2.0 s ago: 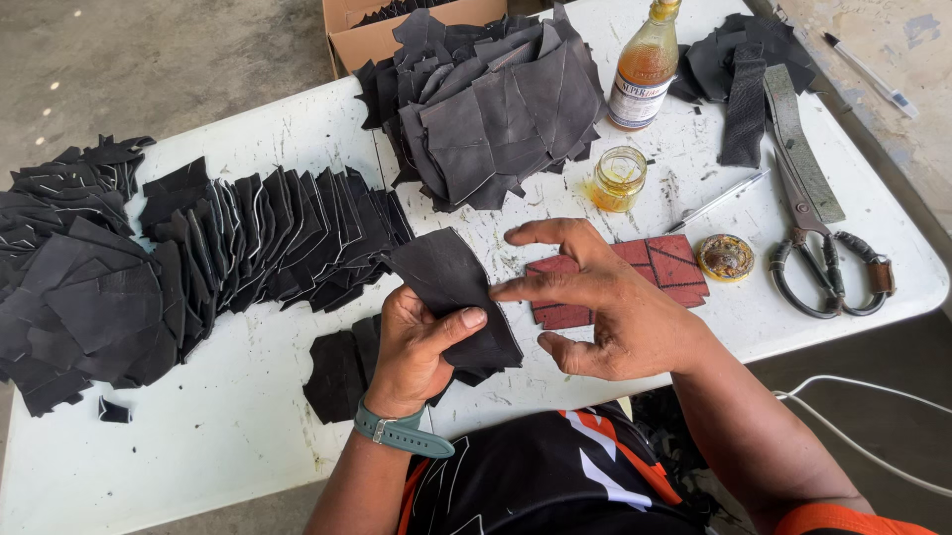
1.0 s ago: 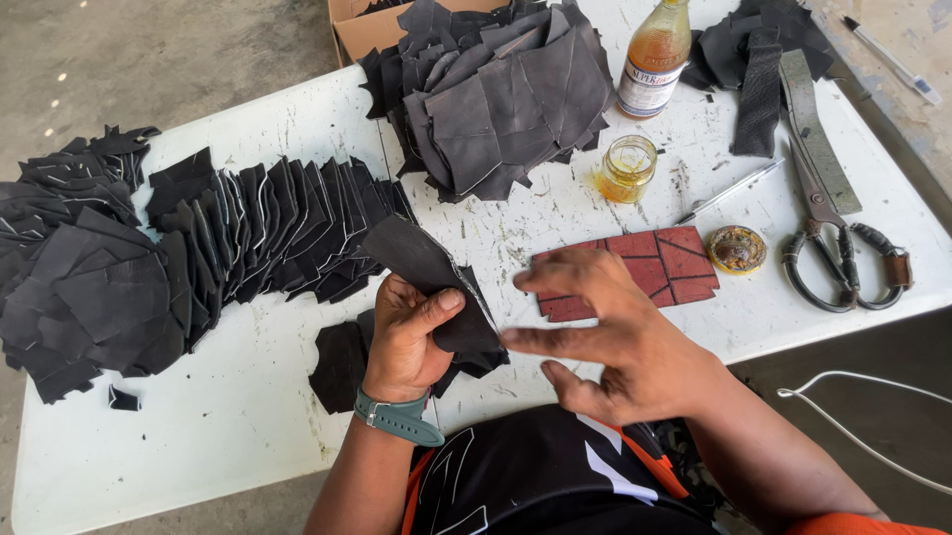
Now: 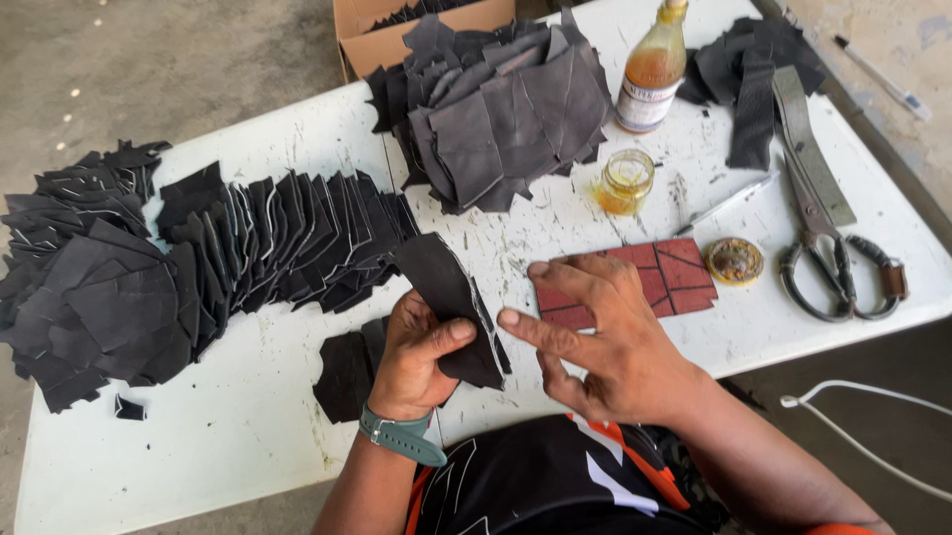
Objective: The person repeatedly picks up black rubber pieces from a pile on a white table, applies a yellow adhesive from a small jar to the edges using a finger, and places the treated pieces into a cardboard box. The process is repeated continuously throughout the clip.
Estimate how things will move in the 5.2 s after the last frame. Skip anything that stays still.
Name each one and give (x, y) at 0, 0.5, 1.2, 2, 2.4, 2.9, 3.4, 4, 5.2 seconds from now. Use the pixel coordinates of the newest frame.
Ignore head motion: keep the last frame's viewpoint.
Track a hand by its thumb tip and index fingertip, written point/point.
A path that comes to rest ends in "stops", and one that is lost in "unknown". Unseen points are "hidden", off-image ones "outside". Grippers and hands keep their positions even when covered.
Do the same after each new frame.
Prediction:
small bunch of black rubber pieces: (454, 308) (352, 290) (272, 369) (332, 379) (291, 392) (208, 430) hidden hidden (179, 442)
overlapping set of black rubber pieces: (360, 369) (360, 369) (360, 369) (413, 348) (377, 357) (288, 404) (319, 357) (260, 400) (260, 400)
red template with black lines: (628, 282) (628, 282) (628, 282) (628, 282) (628, 282) (628, 282) (680, 246) (686, 265) (688, 248)
left hand: (468, 327)/(471, 294) (372, 309)/(356, 273) (281, 370)/(266, 355) (358, 411)/(356, 396) (314, 423)/(311, 410) (237, 400)/(225, 382) (383, 326)/(336, 283) (481, 174)/(510, 154) (164, 293)/(121, 281)
right hand: (549, 351)/(501, 318) (558, 280)/(540, 196) (492, 322)/(471, 244) (494, 383)/(442, 306) (441, 390)/(388, 326) (353, 440)/(296, 418) (577, 298)/(570, 210) (634, 317)/(624, 231) (583, 304)/(579, 233)

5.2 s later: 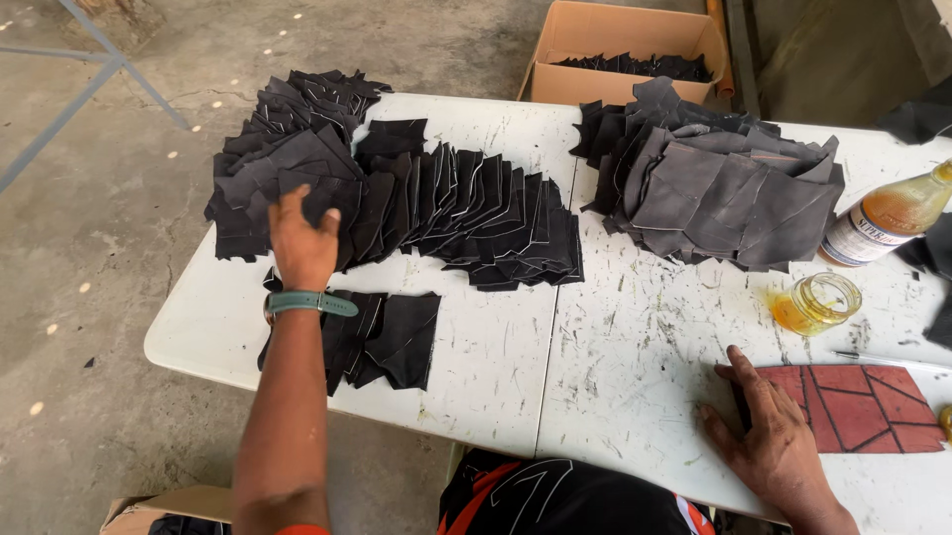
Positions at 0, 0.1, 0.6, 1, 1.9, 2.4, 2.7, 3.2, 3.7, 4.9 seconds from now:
bunch of black rubber pieces: hidden hidden (329, 193) (295, 181) (666, 374) (667, 388) (658, 395) (661, 407) (668, 410) (658, 398)
left hand: (334, 217)/(309, 191) (342, 215)/(326, 193) (354, 222)/(349, 205) (253, 195)/(250, 179) (638, 364)/(634, 318) (623, 348)/(611, 327) (639, 368)/(645, 342) (641, 377)/(645, 349) (616, 383)/(631, 347) (642, 378)/(621, 370)
right hand: (705, 414)/(734, 347) (702, 413)/(733, 348) (702, 420)/(731, 354) (700, 423)/(726, 356) (700, 378)/(756, 308) (702, 395)/(747, 325) (694, 394)/(735, 328) (710, 393)/(727, 330) (701, 398)/(733, 331) (721, 393)/(774, 321)

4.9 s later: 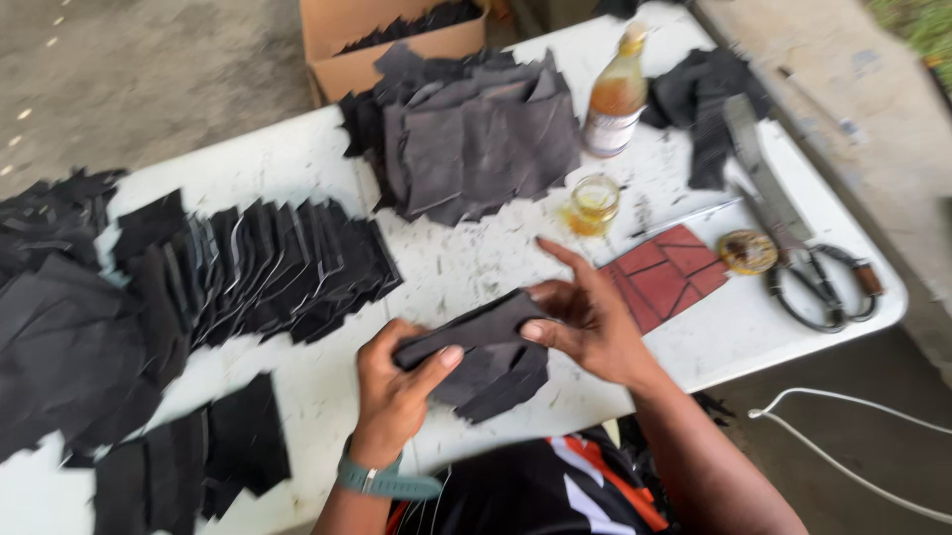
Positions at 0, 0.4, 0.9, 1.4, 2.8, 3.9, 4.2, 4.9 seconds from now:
bunch of black rubber pieces: (479, 349) (468, 309) (476, 312) (496, 309) (472, 311) (499, 309) stops
left hand: (455, 340)/(439, 339) (463, 325)/(440, 332) (471, 330)/(451, 341) (483, 331)/(469, 347) (455, 329)/(438, 348) (484, 325)/(464, 346) stops
right hand: (531, 316)/(547, 230) (613, 242)/(590, 198) (648, 247)/(633, 196) (574, 345)/(546, 258) (624, 264)/(605, 198) (597, 363)/(567, 268) (575, 379)/(540, 299) (545, 389)/(502, 334)

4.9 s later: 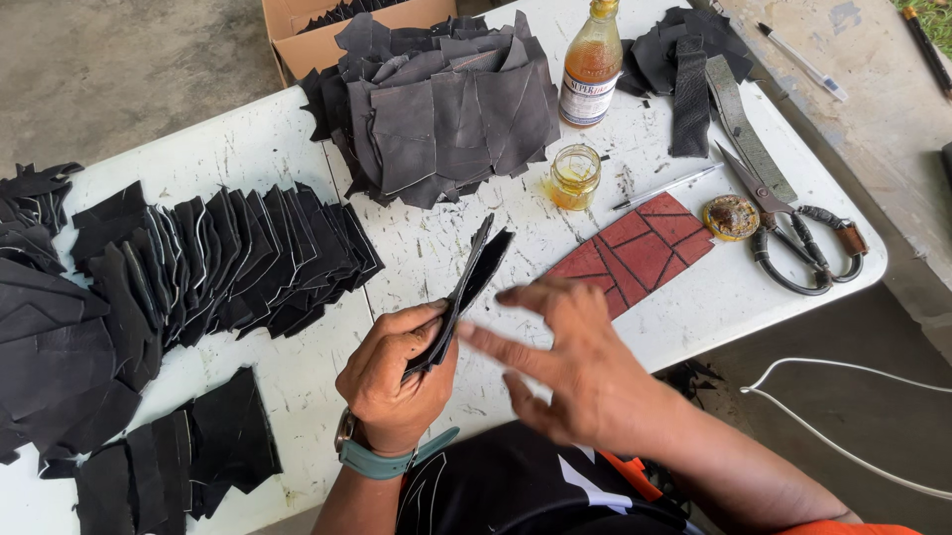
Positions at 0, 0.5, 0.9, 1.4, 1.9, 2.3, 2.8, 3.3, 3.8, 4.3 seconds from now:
bunch of black rubber pieces: (467, 294) (458, 307) (462, 300) (460, 301) (454, 302) (459, 301) (460, 313) (456, 303) (464, 295) (468, 299)
right hand: (518, 375)/(467, 323) (537, 334)/(512, 247) (511, 398)/(471, 329) (519, 361)/(495, 315) (607, 198)/(589, 186) (593, 197)/(584, 184) (592, 207)/(582, 191) (627, 210)/(590, 174) (534, 413)/(469, 326) (511, 422)/(464, 337)

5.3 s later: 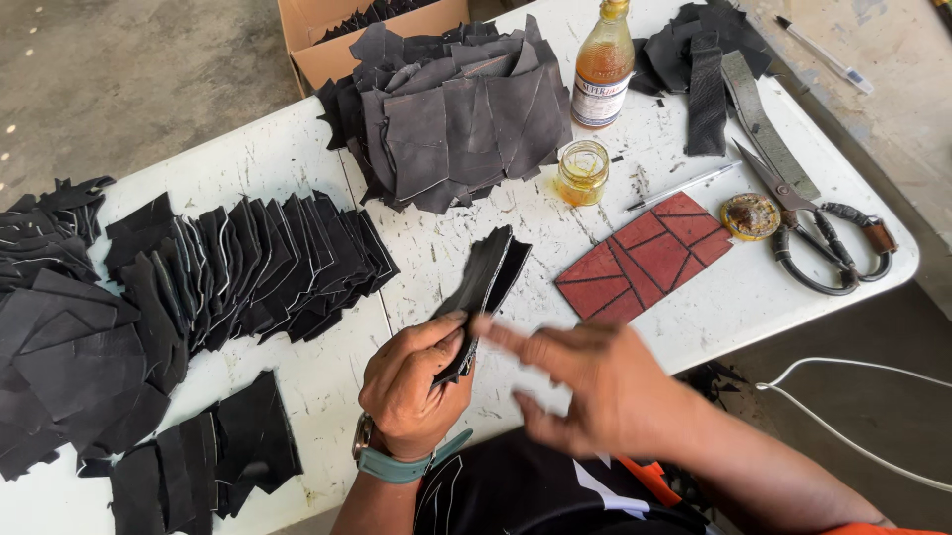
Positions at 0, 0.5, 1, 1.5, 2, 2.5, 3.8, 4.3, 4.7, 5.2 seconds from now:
bunch of black rubber pieces: (482, 297) (479, 302) (483, 305) (482, 306) (483, 310) (481, 303) (488, 290) (469, 284) (446, 303) (446, 303)
left hand: (464, 322)/(451, 342) (462, 327)/(449, 348) (471, 323)/(448, 344) (467, 324)/(447, 344) (470, 325)/(449, 341) (472, 321)/(446, 339) (510, 267)/(517, 225) (477, 273)/(462, 253) (118, 324)/(120, 321) (148, 301)/(127, 285)
right hand: (526, 385)/(487, 298) (552, 327)/(525, 235) (531, 369)/(498, 289) (554, 350)/(528, 288) (525, 398)/(486, 334) (508, 437)/(459, 373) (574, 286)/(597, 205) (567, 289)/(586, 212) (523, 279)/(532, 203) (354, 341)/(310, 266)

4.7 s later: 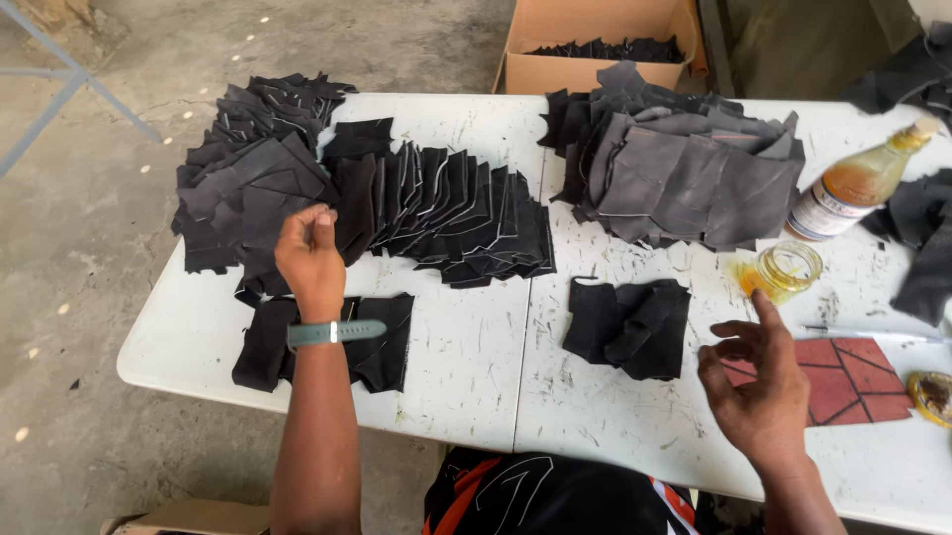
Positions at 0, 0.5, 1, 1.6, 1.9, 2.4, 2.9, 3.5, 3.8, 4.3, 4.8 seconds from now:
bunch of black rubber pieces: hidden hidden (355, 207) (354, 188) (305, 175) (537, 289) (628, 297) (636, 305) (635, 319) (640, 341) (658, 342)
left hand: (334, 209)/(333, 207) (348, 200)/(337, 179) (382, 213)/(367, 200) (361, 213)/(349, 192) (277, 193)/(269, 175) (487, 271)/(503, 264) (582, 273)/(561, 277) (603, 287)/(577, 262) (617, 305)/(610, 282) (631, 339)/(618, 316) (644, 356)/(627, 340)
right hand: (705, 353)/(763, 289) (536, 327)/(549, 245) (513, 336)/(516, 256) (511, 341)/(516, 260) (520, 334)/(531, 252) (573, 326)/(650, 185) (671, 312)/(766, 218) (691, 319)/(759, 237) (692, 324)/(753, 247) (706, 328)/(753, 249) (804, 331)/(785, 279)

